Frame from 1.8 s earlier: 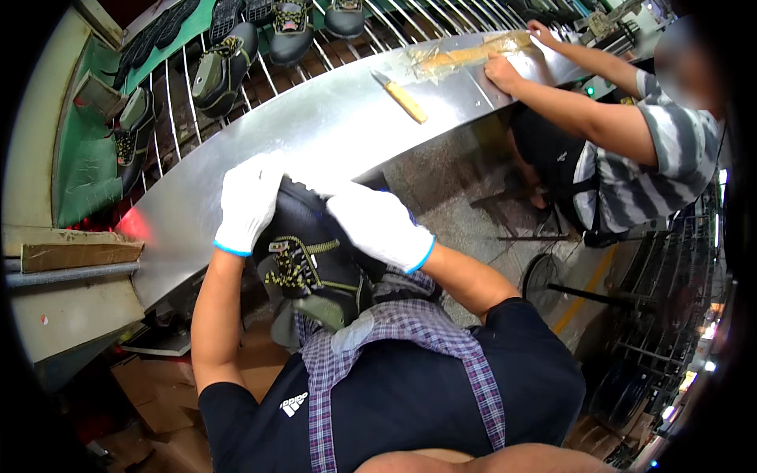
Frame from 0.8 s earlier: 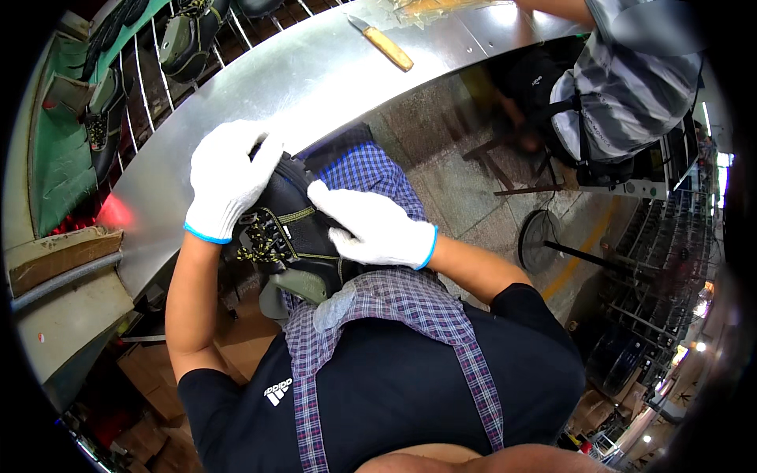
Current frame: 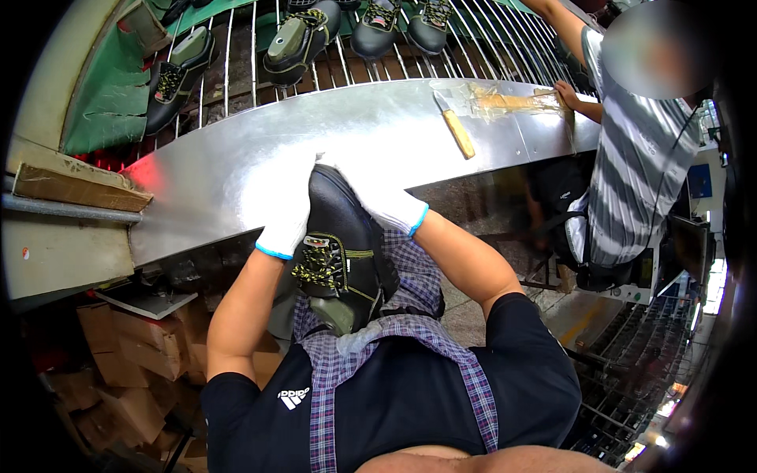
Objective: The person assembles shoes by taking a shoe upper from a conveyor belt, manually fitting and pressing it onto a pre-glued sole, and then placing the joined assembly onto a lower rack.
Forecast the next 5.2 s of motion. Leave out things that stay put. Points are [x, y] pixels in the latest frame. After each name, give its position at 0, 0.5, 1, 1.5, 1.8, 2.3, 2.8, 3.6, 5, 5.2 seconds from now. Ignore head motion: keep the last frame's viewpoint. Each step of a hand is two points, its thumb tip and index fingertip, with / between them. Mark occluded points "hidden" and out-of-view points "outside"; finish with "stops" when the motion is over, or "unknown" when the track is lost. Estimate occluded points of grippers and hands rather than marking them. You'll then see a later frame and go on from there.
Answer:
black shoe upper with yellow laces: [337, 246] [337, 252] [322, 238] [270, 165] [286, 130] [260, 143] [268, 144] [270, 168] [368, 131] [367, 137]
black rubber sole: [381, 251] [385, 257] [357, 175] [334, 128] [347, 90] [325, 91] [337, 94] [354, 107] [412, 122] [412, 126]
left hand: [310, 161]/[316, 150] [301, 160]/[310, 141] [242, 230]/[297, 220] [277, 225]/[247, 109] [292, 175]/[271, 80] [236, 141]/[230, 100] [255, 152]/[241, 94] [287, 224]/[244, 126] [375, 190]/[322, 112] [374, 198]/[314, 119]
right hand: [337, 166]/[326, 161] [316, 183]/[310, 155] [343, 299]/[407, 154] [355, 207]/[346, 141] [328, 120]/outside [386, 51]/[356, 44] [397, 54]/[369, 42] [424, 86]/[387, 56] [415, 90]/[393, 77] [414, 115]/[404, 94]

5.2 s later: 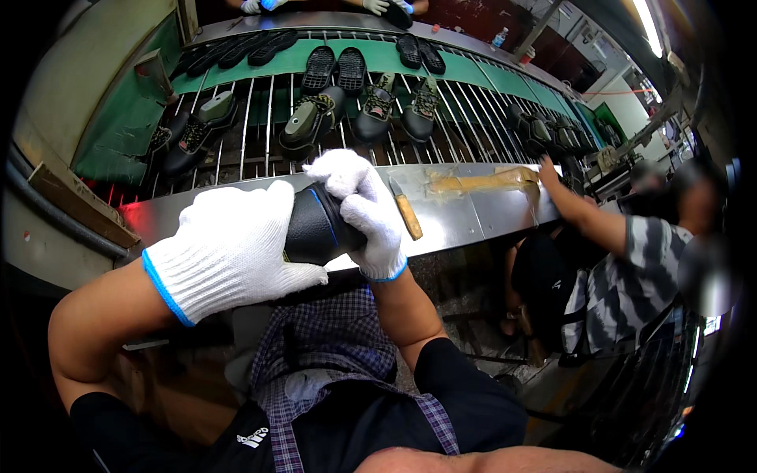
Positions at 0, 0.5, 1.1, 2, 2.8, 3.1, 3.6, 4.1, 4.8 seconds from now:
black shoe upper with yellow laces: [305, 227] [292, 213] [250, 182] [227, 184] [336, 323] [321, 321] [319, 319] [319, 320] [457, 144]
black rubber sole: [343, 220] [328, 212] [291, 192] [264, 188] [355, 301] [343, 306] [342, 300] [343, 301] [485, 155]
left hand: [308, 277]/[270, 207] [301, 260]/[268, 197] [266, 192]/[257, 119] [229, 172]/[221, 109] [341, 379]/[357, 354] [327, 384]/[351, 371] [324, 383]/[347, 374] [324, 383]/[344, 375] [227, 288]/[215, 263]
right hand: [343, 211]/[335, 194] [323, 190]/[316, 176] [270, 129]/[264, 123] [279, 224]/[283, 191] [379, 346]/[386, 304] [362, 338]/[361, 316] [342, 331]/[346, 315] [338, 304]/[333, 280] [506, 125]/[479, 121]

